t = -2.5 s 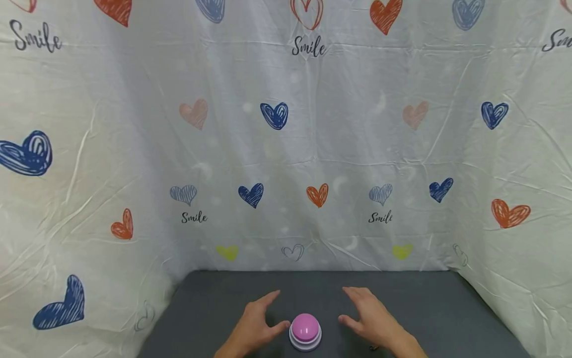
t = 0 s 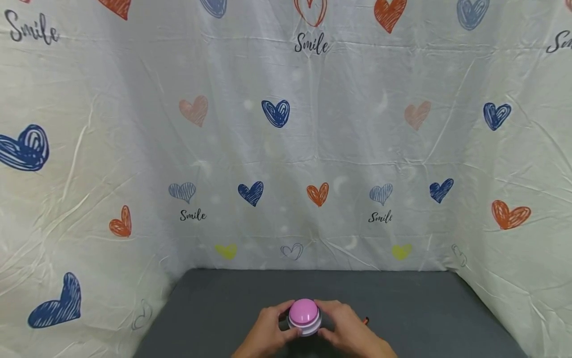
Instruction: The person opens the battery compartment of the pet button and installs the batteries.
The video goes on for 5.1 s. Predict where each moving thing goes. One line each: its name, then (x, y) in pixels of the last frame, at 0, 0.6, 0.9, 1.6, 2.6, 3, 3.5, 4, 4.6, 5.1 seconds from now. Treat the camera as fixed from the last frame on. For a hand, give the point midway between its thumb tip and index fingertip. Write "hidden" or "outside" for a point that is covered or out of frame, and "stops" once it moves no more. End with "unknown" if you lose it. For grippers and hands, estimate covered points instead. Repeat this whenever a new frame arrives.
pink and white pet button: (305, 316) (306, 303) (307, 296) (309, 291) (311, 307) (311, 318) (311, 334) (310, 342) stops
white battery cover: hidden hidden hidden hidden (310, 296) (311, 307) (311, 323) (310, 334) stops
left hand: (284, 311) (281, 299) (281, 291) (280, 287) (282, 297) (283, 306) (282, 324) (280, 333) stops
right hand: (296, 312) (301, 299) (302, 294) (303, 286) (306, 300) (307, 313) (309, 331) (309, 339) (309, 342) (303, 329)

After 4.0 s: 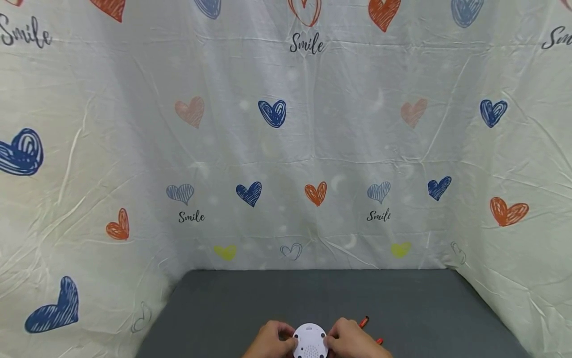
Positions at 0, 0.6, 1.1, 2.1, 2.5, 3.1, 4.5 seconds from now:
right hand: (309, 339) (309, 342) (302, 329) (288, 332) (289, 334) (289, 334) (285, 330)

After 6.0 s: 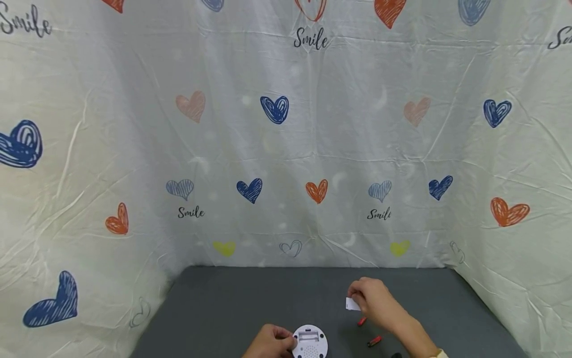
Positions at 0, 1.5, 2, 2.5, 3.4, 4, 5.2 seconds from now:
white battery cover: (353, 304) (399, 336) stops
red and black battery: (362, 321) (362, 321) (362, 321) (362, 321) (362, 321) (361, 323) (336, 308)
right hand: (331, 293) (376, 324) (373, 317) (356, 304) (343, 315) (341, 320) (317, 307)

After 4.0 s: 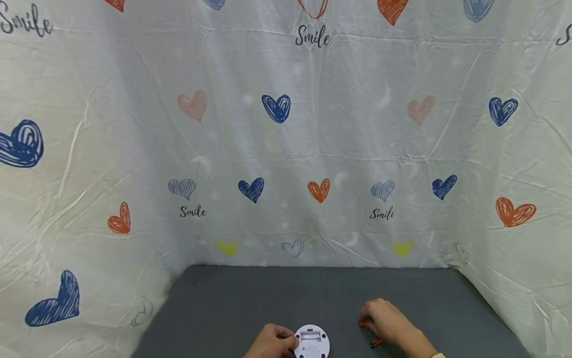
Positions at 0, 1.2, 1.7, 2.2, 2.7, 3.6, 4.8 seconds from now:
red and black battery: (363, 323) (338, 308) (325, 317) (313, 329) (311, 334) stops
right hand: (343, 320) (319, 307) (306, 315) (297, 325) (293, 329) (292, 331) (308, 322)

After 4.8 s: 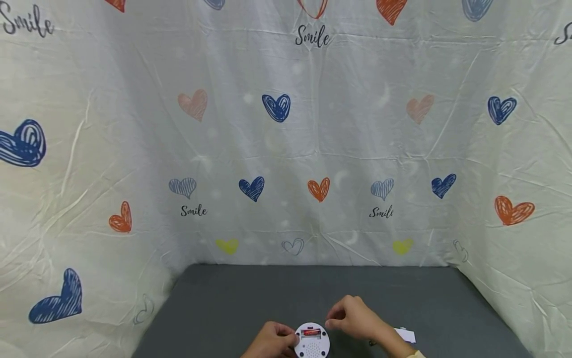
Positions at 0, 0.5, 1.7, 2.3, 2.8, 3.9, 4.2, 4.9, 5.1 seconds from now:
right hand: (308, 319) (304, 324) (302, 328) (303, 327) (308, 312) (345, 317) (350, 330) (352, 335) (346, 329)

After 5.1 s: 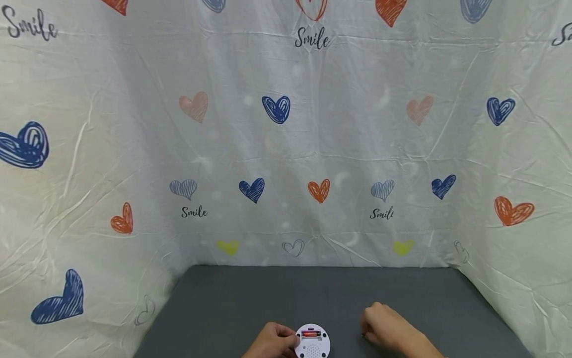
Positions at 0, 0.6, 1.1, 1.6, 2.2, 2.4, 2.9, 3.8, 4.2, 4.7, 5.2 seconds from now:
red and black battery: (366, 336) (335, 320) (315, 325) (307, 329) (303, 335) stops
right hand: (347, 330) (318, 318) (299, 322) (290, 327) (288, 332) (289, 333) (290, 334) (297, 331) stops

